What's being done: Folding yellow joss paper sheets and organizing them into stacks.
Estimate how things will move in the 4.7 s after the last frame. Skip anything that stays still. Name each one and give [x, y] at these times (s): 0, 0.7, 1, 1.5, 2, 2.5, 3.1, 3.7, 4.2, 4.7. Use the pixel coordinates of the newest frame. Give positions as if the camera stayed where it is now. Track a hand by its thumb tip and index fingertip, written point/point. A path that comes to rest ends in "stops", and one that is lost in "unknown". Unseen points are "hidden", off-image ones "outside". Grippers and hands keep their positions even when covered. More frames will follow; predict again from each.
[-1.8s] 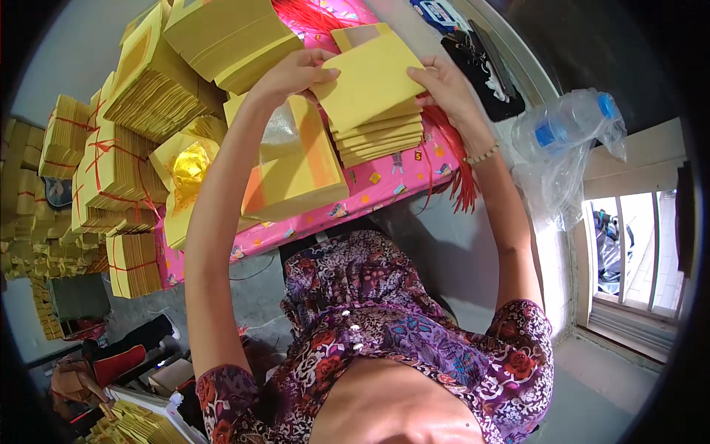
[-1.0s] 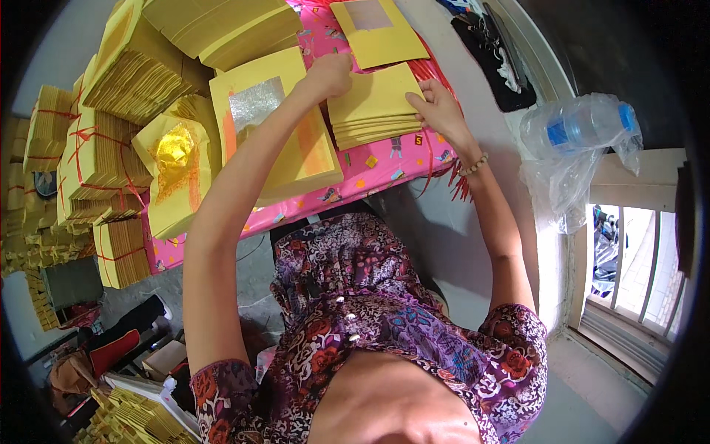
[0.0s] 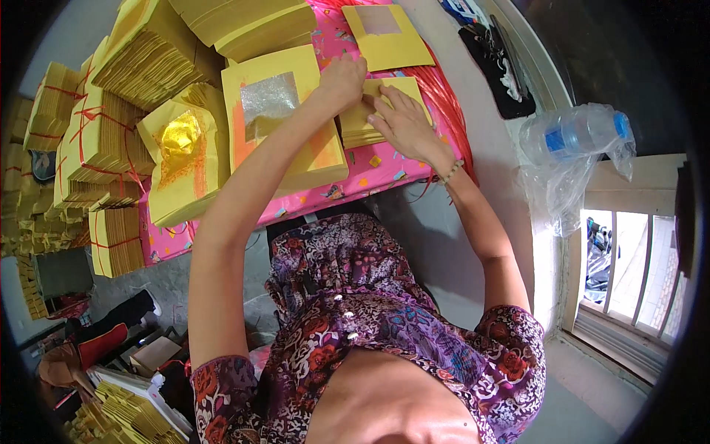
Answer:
folded yellow joss paper packet: [383, 104] [387, 102] [382, 85] stops
left hand: [358, 86]/[356, 69] [318, 107]/[320, 87] [265, 143]/[263, 123] [264, 184]/[257, 144] [260, 184]/[254, 150] [262, 183]/[260, 151] stops
right hand: [372, 118]/[375, 100] [364, 104]/[366, 88] [361, 90]/[364, 84] [328, 160]/[329, 135] [324, 147]/[331, 143] [322, 129]/[332, 132] [323, 128]/[333, 133] [325, 135]/[335, 138] stops

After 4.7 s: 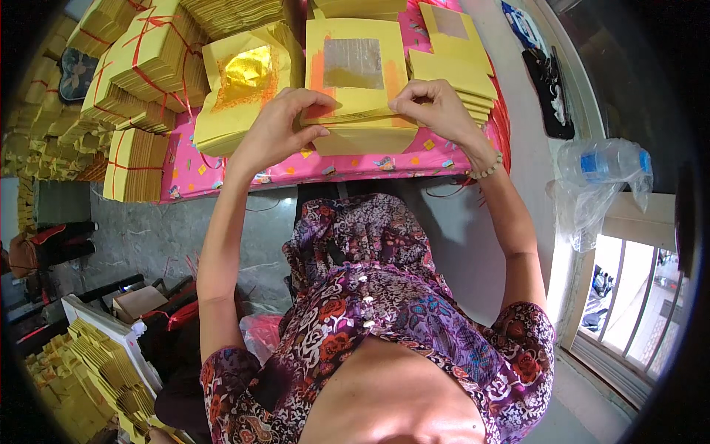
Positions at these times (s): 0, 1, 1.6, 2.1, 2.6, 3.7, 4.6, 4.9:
yellow joss paper sheets with silver foil: [355, 69] [376, 65] [387, 66] [379, 60] [380, 63] [387, 53] [385, 61] [383, 66]
left hand: [325, 131]/[328, 104] [347, 84]/[358, 72] [360, 75]/[337, 36] [367, 77]/[344, 35] [363, 79]/[337, 37] [378, 50]/[378, 33] [366, 77]/[353, 36] [367, 81]/[354, 45]
right hand: [394, 105]/[399, 114] [397, 83]/[404, 42] [389, 83]/[390, 44] [386, 71]/[391, 42] [387, 73]/[388, 51] [394, 43]/[390, 34] [387, 77]/[393, 50] [385, 87]/[389, 60]

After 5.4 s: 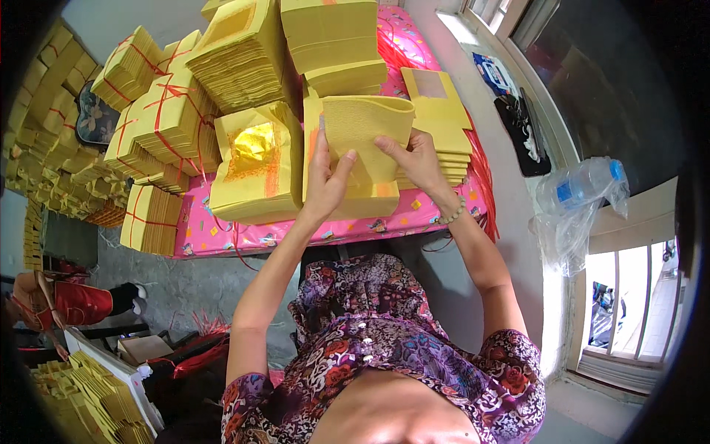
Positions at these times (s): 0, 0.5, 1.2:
yellow joss paper sheets with silver foil: [365, 138] [364, 138] [360, 159]
right hand: [377, 142]/[374, 133] [377, 137]/[373, 127] [396, 104]/[388, 112]

